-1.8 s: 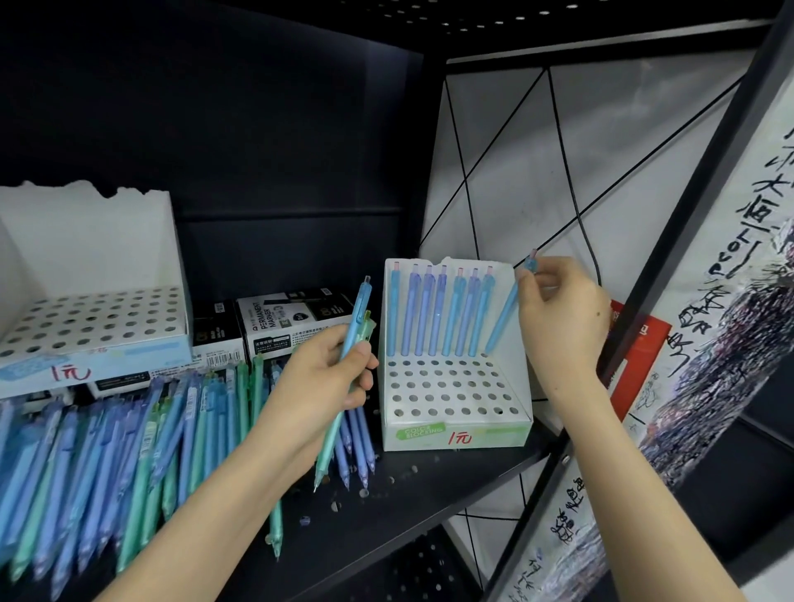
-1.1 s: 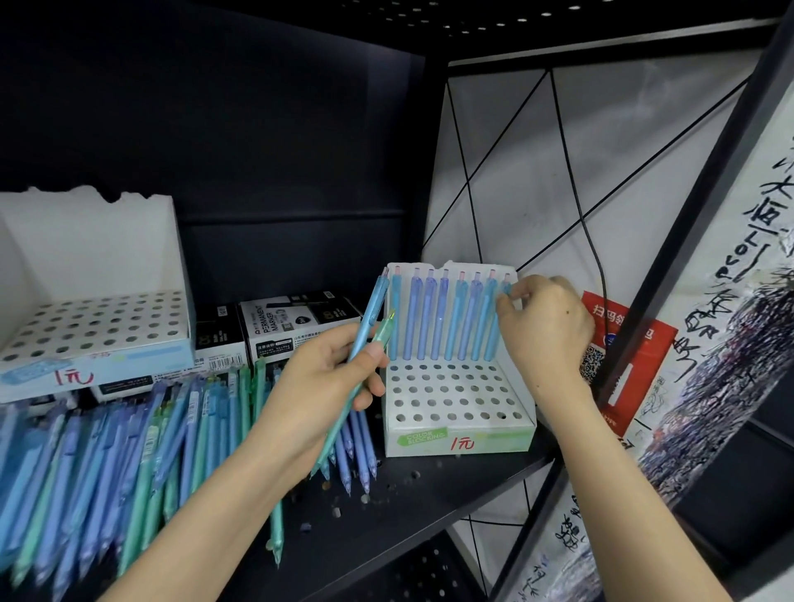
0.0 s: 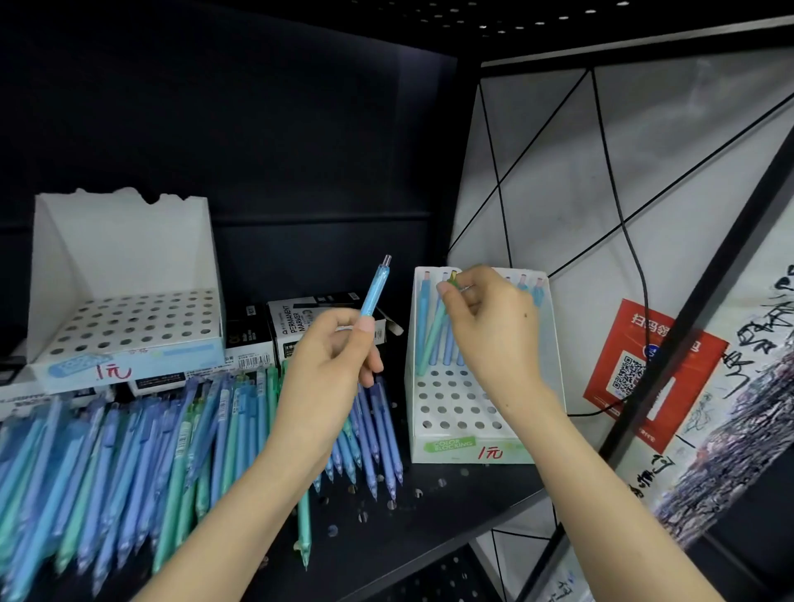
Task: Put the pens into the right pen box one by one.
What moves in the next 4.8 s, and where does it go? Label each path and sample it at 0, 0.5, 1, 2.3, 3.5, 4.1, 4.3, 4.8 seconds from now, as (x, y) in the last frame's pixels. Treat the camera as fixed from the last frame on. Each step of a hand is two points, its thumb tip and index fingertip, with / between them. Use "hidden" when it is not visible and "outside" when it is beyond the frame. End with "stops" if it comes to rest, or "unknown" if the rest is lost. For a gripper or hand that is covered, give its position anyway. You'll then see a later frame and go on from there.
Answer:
blue pen: (371, 300) (395, 314) (483, 315) (440, 327) stops
green pen: hidden hidden hidden (293, 481) (343, 419) (496, 309) (481, 315) (469, 326)
green pen: hidden hidden hidden hidden (206, 490) (334, 379) (349, 382) (354, 397)
blue pen: hidden hidden hidden hidden (158, 363) (289, 286) (309, 284) (321, 287)
green pen: hidden hidden hidden hidden (183, 464) (285, 446) (301, 444) (306, 461)
left hand: (367, 313)/(381, 321) (392, 327)/(404, 333) (416, 378)/(417, 320) (240, 408)/(196, 368) (181, 380)/(203, 383) (309, 302)/(331, 303) (327, 302)/(349, 302) (338, 311)/(358, 303)
right hand: (444, 277)/(450, 287) (440, 276)/(440, 271) (514, 267)/(505, 267) (242, 446)/(296, 385) (348, 373)/(332, 370) (508, 287)/(499, 284) (488, 294)/(478, 296) (452, 311)/(459, 306)

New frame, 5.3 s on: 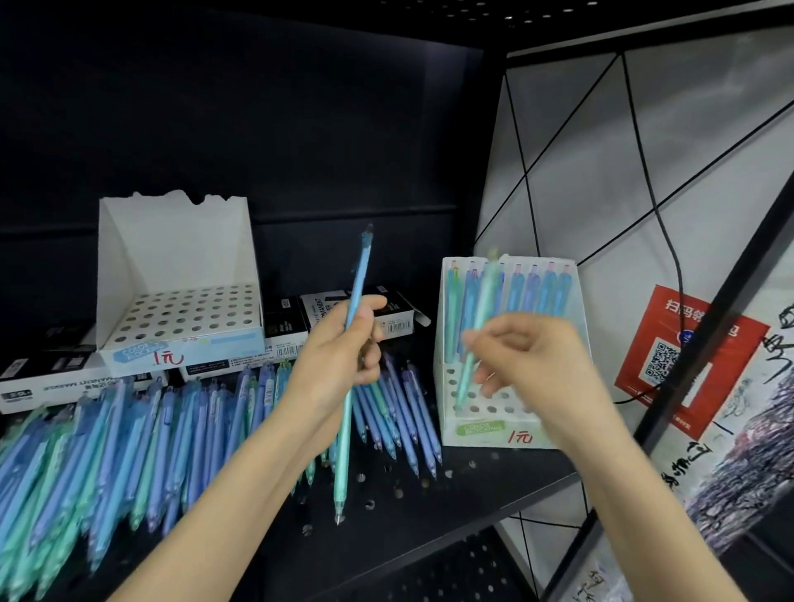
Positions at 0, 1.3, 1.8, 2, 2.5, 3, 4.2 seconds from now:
green pen: (478, 329) hidden (486, 307) stops
blue pen: (357, 285) (453, 303) (545, 311) (540, 309) (516, 313) stops
green pen: (344, 447) (346, 475) (367, 444) (364, 445) (369, 436) (469, 353) (537, 308)
left hand: (369, 304)/(389, 298) (429, 336)/(456, 332) (371, 329)/(388, 297) (372, 327)/(389, 297) (375, 320)/(400, 299) (450, 268)/(459, 247) (351, 331)/(362, 302)
right hand: (463, 328)/(467, 343) (462, 275)/(451, 297) (564, 281)/(556, 269) (555, 277)/(547, 265) (521, 305)/(531, 286) (462, 365)/(462, 371) (475, 341)/(472, 330)

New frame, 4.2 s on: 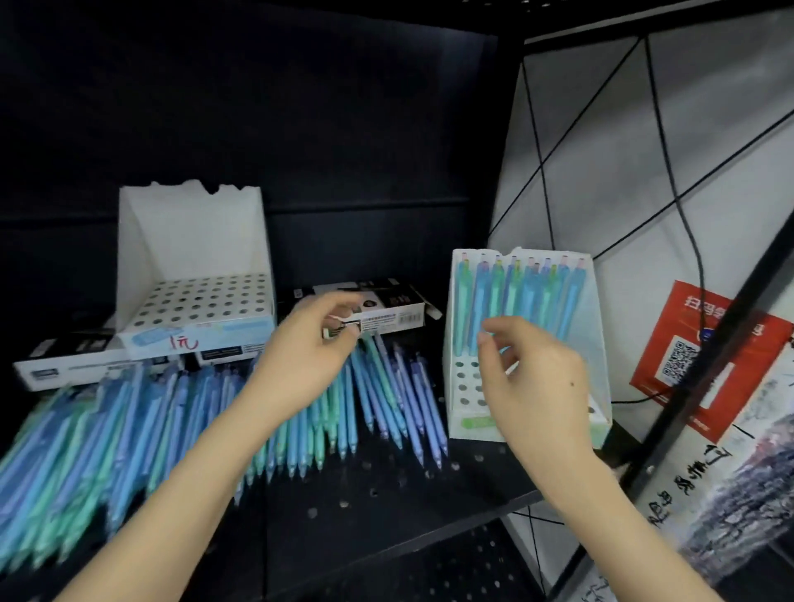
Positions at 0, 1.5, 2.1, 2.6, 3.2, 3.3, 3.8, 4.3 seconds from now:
blue pen: hidden (312, 369) (339, 304) (464, 278) (486, 280) (487, 282) (460, 292) (459, 306)
green pen: hidden hidden (371, 350) (419, 340) (399, 344) (400, 345) (400, 350) (401, 354)
purple pen: hidden (227, 431) (312, 358) (371, 338) (348, 336) stops
purple pen: hidden (215, 455) (303, 400) (364, 370) (344, 370) stops
left hand: (356, 321)/(368, 292) (227, 384)/(216, 396) (321, 309)/(334, 319) (400, 298)/(397, 305) (380, 301)/(373, 306) (378, 301)/(371, 306) (378, 304)/(371, 309) (380, 309)/(372, 310)
right hand: (479, 334)/(478, 322) (330, 369)/(322, 364) (379, 345)/(361, 355) (459, 322)/(445, 320) (486, 323)/(487, 312) (483, 317)/(483, 312) (460, 324)/(463, 320) (460, 347)/(462, 355)

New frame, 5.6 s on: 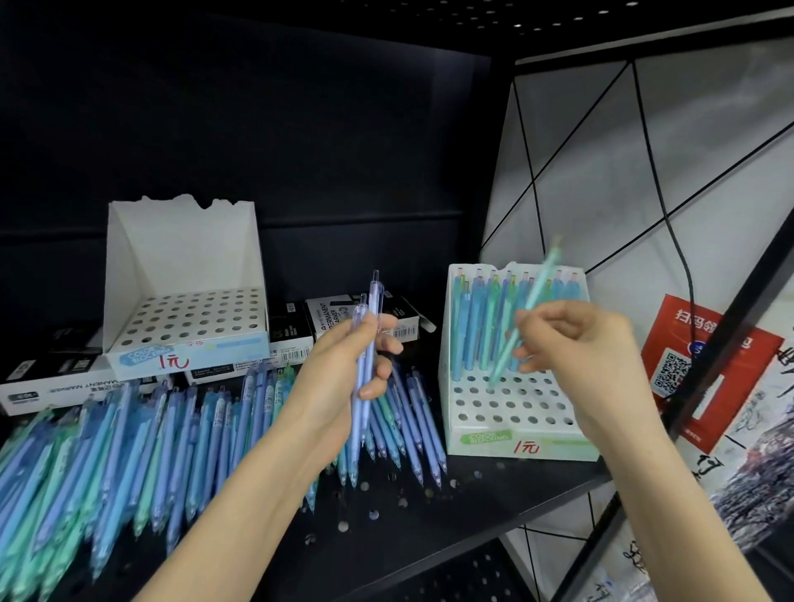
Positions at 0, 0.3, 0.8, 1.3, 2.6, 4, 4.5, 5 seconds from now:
green pen: (524, 315) (503, 324) (477, 331) stops
purple pen: (370, 354) (379, 354) (398, 351) (553, 305) (493, 334) stops
purple pen: (357, 391) (363, 394) (371, 396) (383, 328) (568, 323) (509, 336) stops
blue pen: hidden hidden hidden hidden hidden hidden (305, 466) (321, 444)
green pen: hidden hidden hidden hidden hidden hidden (68, 559) outside
blue pen: hidden hidden hidden hidden hidden hidden (106, 420) (27, 417)
left hand: (379, 317)/(401, 322) (389, 325)/(394, 324) (409, 329)/(418, 331) (404, 321)/(425, 323) (457, 383)/(449, 325) (160, 438)/(98, 386) (87, 428)/(79, 418) (24, 435)/(23, 455)
right hand: (516, 313)/(513, 318) (493, 323)/(500, 331) (478, 319)/(484, 316) (585, 266)/(575, 274) (612, 271)/(606, 285) (232, 414)/(280, 365) (256, 411)/(290, 406) (283, 383)/(311, 394)

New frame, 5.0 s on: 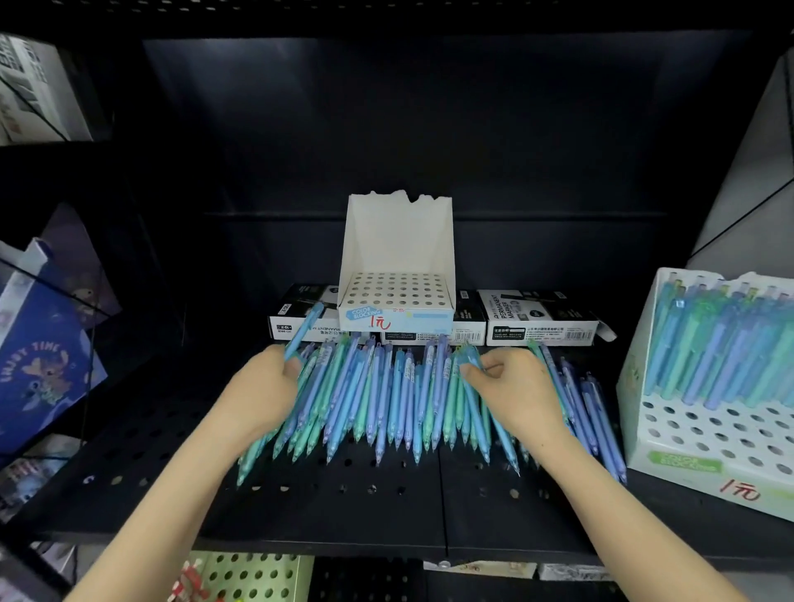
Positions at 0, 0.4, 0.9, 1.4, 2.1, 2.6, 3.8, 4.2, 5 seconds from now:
blue pen: (496, 416) (585, 346) outside (766, 362) stops
green pen: (257, 447) (366, 388) (576, 353) (620, 381) outside outside hidden outside outside
blue pen: (298, 339) (403, 281) (620, 259) (683, 290) (735, 326) (718, 328) (774, 348) outside outside
left hand: (296, 350)/(293, 364) (393, 313)/(413, 301) (599, 298)/(624, 281) (648, 335)/(674, 329) (687, 362)/(698, 368) (659, 347)/(687, 350) (711, 380)/(740, 356) (676, 397)/(666, 314) (659, 404)/(664, 318)
right hand: (463, 356)/(483, 372) (601, 293)/(583, 309) outside (778, 331)/outside outside outside outside outside outside

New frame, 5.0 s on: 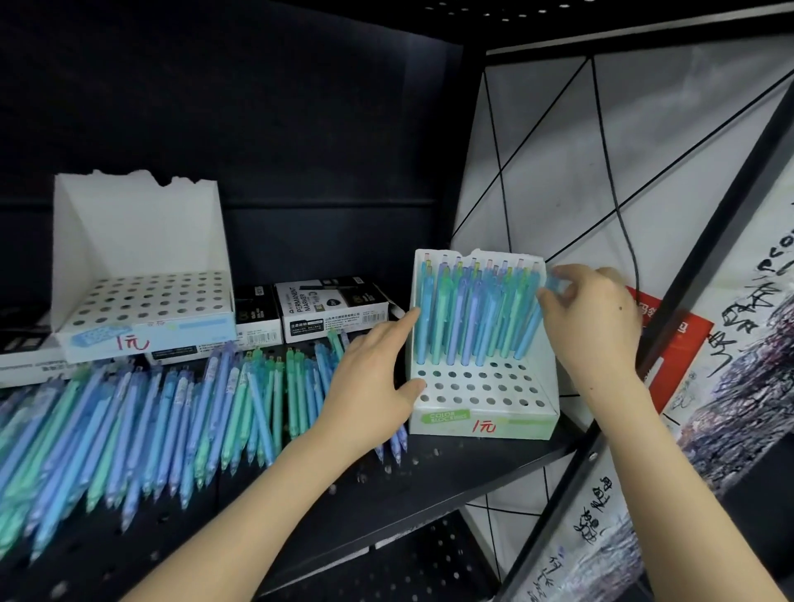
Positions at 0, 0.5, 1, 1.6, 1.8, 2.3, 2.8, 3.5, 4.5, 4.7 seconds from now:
blue pen: (535, 318) (518, 323) (518, 323) (518, 323) (518, 323) (518, 323) hidden hidden hidden hidden
blue pen: hidden hidden hidden (265, 442) (271, 419) (355, 348) (535, 308) hidden hidden hidden
purple pen: hidden hidden hidden outside outside (137, 363) (389, 313) (429, 308) (536, 321) (529, 323)
green pen: hidden hidden hidden hidden outside (150, 325) (398, 288) (422, 300) (422, 304) (433, 306)
left hand: (424, 372)/(420, 295) (132, 403)/(124, 368) (36, 434)/outside outside outside (145, 348)/(173, 338) (391, 309)/(400, 293) (415, 333)/(424, 307) (400, 331)/(416, 321) (403, 334)/(415, 326)
right hand: (550, 284)/(559, 264) (255, 377)/(269, 348) (179, 403)/(240, 347) (219, 378)/(235, 363) (237, 356)/(245, 348) (361, 284)/(376, 313) (551, 268)/(557, 278) (469, 278)/(471, 281) (548, 285)/(558, 272) (536, 291)/(547, 292)

